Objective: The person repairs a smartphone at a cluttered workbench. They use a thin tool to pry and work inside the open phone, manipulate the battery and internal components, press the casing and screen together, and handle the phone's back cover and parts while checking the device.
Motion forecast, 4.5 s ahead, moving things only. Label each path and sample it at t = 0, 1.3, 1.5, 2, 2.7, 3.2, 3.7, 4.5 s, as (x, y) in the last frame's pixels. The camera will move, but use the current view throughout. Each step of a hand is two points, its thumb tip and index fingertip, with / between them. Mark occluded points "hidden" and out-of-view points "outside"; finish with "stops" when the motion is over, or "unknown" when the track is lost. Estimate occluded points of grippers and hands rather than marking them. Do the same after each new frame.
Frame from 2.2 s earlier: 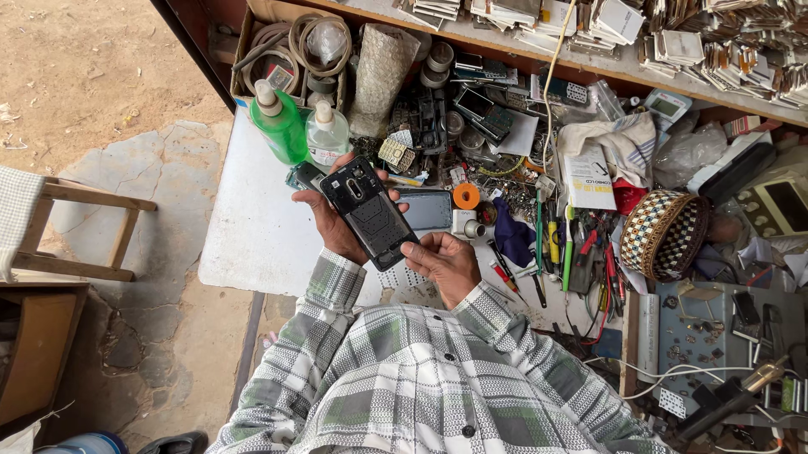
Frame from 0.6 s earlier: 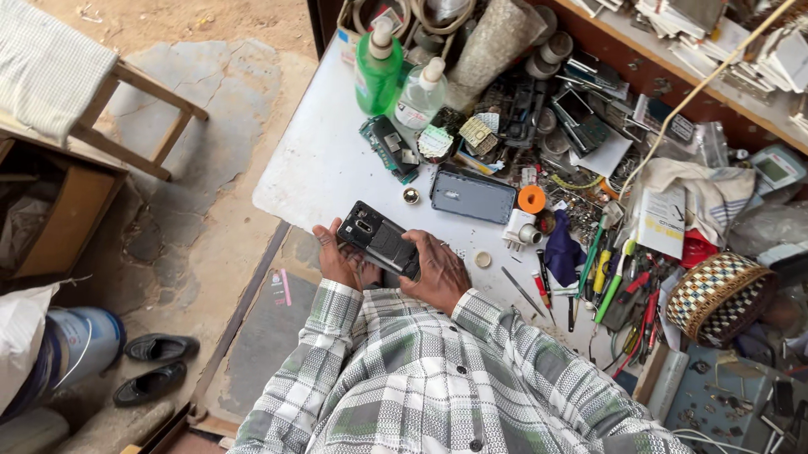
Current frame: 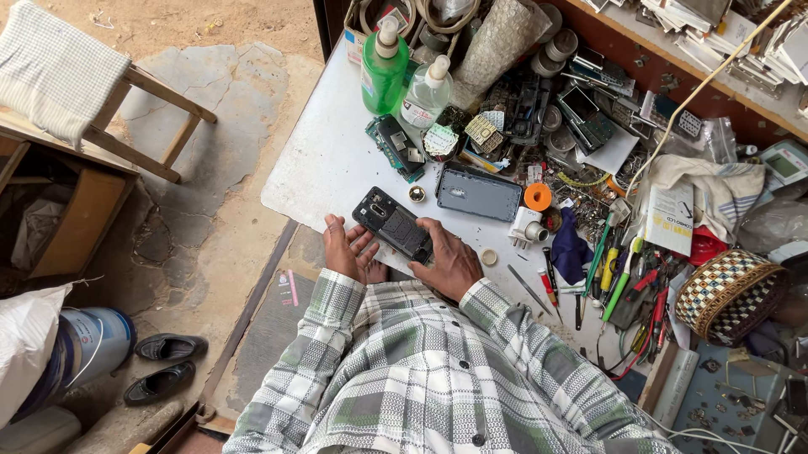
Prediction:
black phone inner frame: (393, 224) (460, 219) (463, 224) (464, 235) (458, 238) (469, 246) (464, 256) (405, 212)
left hand: (326, 210)/(340, 214) (434, 207)/(455, 190) (444, 217)/(471, 189) (443, 233)/(471, 194) (443, 238)/(468, 202) (460, 256)/(477, 218) (465, 274)/(476, 233) (395, 220)/(401, 176)
right hand: (414, 268)/(424, 222) (509, 233)/(452, 235) (512, 240)/(456, 245) (510, 253)/(461, 260) (507, 252)/(472, 259) (482, 237)/(478, 219) (477, 249)/(477, 239) (551, 221)/(552, 215)

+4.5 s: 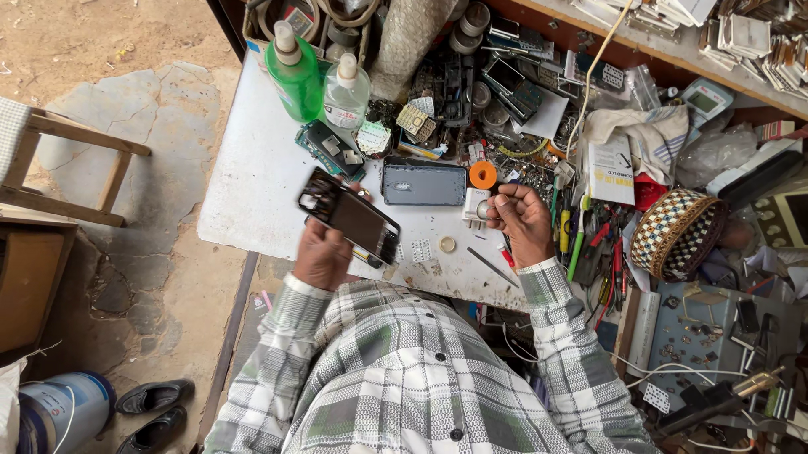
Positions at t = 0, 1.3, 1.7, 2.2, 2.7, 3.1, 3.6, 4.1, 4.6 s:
black phone inner frame: (350, 216) (324, 198) (339, 210) (344, 223) (337, 233) (320, 237) (270, 226) stops
blue-gray phone back cover: (424, 184) (424, 184) (424, 184) (424, 184) (424, 184) (426, 179) (423, 184) (418, 185) (351, 222)
left hand: (339, 227)/(340, 179) (308, 215)/(310, 168) (321, 220)/(337, 187) (333, 230)/(339, 209) (335, 239)/(313, 213) (319, 239)/(300, 224) (266, 233)/(226, 224) (266, 226)/(220, 208) (265, 236)/(216, 219)
right hand: (499, 195)/(499, 188) (478, 240)/(488, 226) (476, 201)/(483, 185) (445, 179)/(449, 157) (452, 170)/(458, 165) (438, 193)/(442, 156) (443, 217)/(439, 158) (438, 218)/(443, 165) (371, 262)/(383, 221)

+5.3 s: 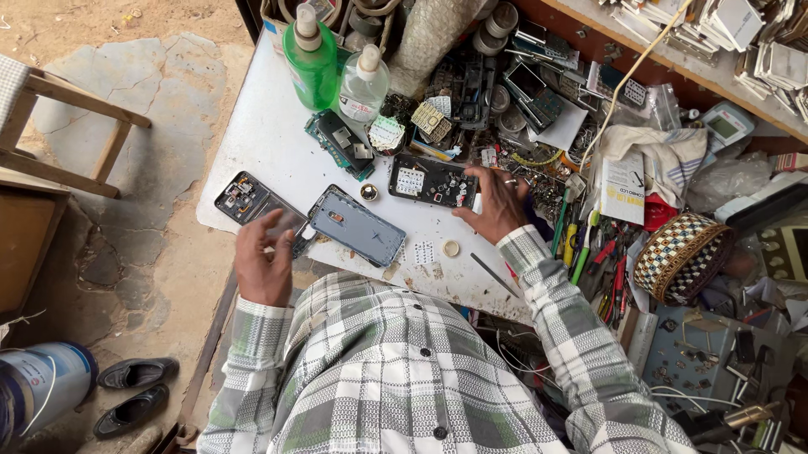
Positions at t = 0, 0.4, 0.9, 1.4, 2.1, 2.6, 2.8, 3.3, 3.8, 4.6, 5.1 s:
black phone cover holding small parts: (433, 183) (432, 181) (433, 185) (426, 208) (421, 214) (427, 220) (429, 221) (434, 222) (429, 225) (426, 230) (425, 231)
left hand: (289, 232)/(280, 213) (324, 231)/(318, 212) (345, 230)/(342, 213) (342, 186)/(389, 177) (354, 168)/(411, 152) (378, 154)/(431, 152) (380, 155)/(431, 153) (380, 165)/(433, 154) (374, 170)/(426, 158) (375, 171)/(426, 159) (373, 174)/(420, 158)
right hand: (452, 216)/(468, 167) (445, 215)/(456, 167) (443, 218)/(460, 166) (439, 250)/(472, 206) (424, 267)/(462, 228) (458, 277)/(473, 242) (459, 278)/(473, 242) (470, 267)/(481, 232) (464, 268)/(477, 233) (458, 275)/(474, 237) (495, 279)/(505, 256)

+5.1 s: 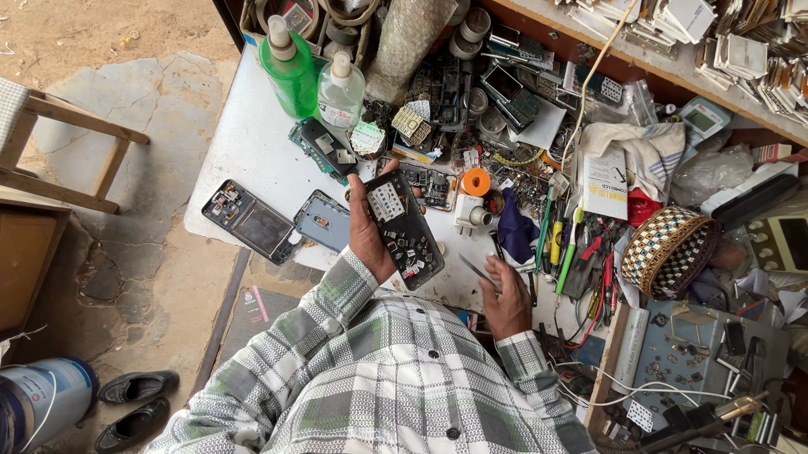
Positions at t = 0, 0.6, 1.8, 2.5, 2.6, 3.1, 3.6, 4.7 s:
black phone cover holding small parts: (403, 230) (404, 234) (411, 234) (409, 238) (408, 240) (407, 241) (409, 246) (416, 246)
thin metal tweezers: (478, 271) (493, 271) (469, 236) (471, 234) (463, 241) (460, 251) (466, 261) (476, 256)
left hand: (349, 176)/(396, 159) (354, 180)/(398, 163) (358, 187)/(404, 166) (353, 190)/(403, 168) (353, 191)/(404, 169) (351, 193)/(404, 172) (352, 196)/(406, 174) (356, 199)/(411, 175)
right hand: (480, 277)/(489, 254) (501, 275)/(499, 268) (445, 231)/(449, 223) (445, 233)/(450, 225) (442, 237)/(445, 228) (440, 244)/(445, 233) (446, 249)/(450, 239) (455, 248)/(459, 239)

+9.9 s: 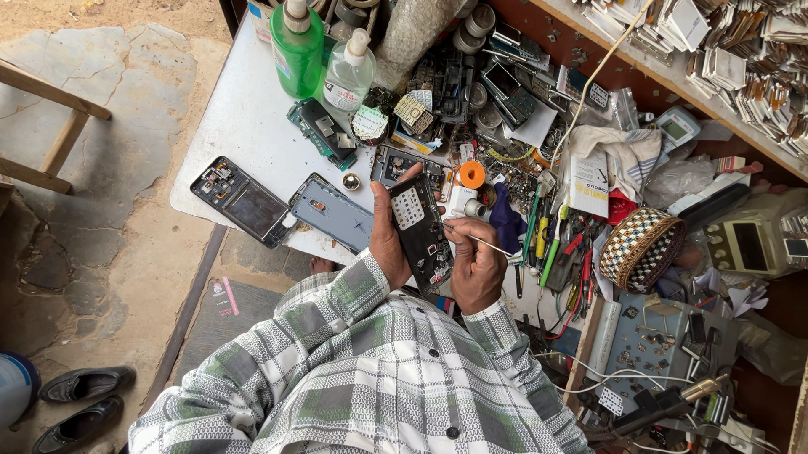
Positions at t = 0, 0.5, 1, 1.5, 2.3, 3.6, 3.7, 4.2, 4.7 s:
black phone cover holding small parts: (420, 232) (420, 233) (421, 235) (420, 244) (421, 242) (404, 189) (405, 179) (402, 167) (417, 170)
thin metal tweezers: (478, 240) (477, 240) (473, 243) (472, 242) (477, 240) (409, 207) (420, 207) (472, 209) (522, 211)
left hand: (371, 185)/(418, 165) (370, 185)/(418, 167) (373, 189)/(419, 168) (372, 196)/(419, 176) (370, 197)/(417, 177) (352, 161)/(392, 148) (360, 150)/(392, 144) (386, 173)/(371, 131) (383, 143)/(365, 140)
right hand: (457, 230)/(459, 226) (454, 231)/(456, 226) (453, 232)/(454, 231) (453, 238)/(452, 234) (459, 237)/(458, 234) (425, 228)/(418, 178) (426, 216)/(415, 168) (422, 193)/(404, 145) (509, 224)/(517, 219)

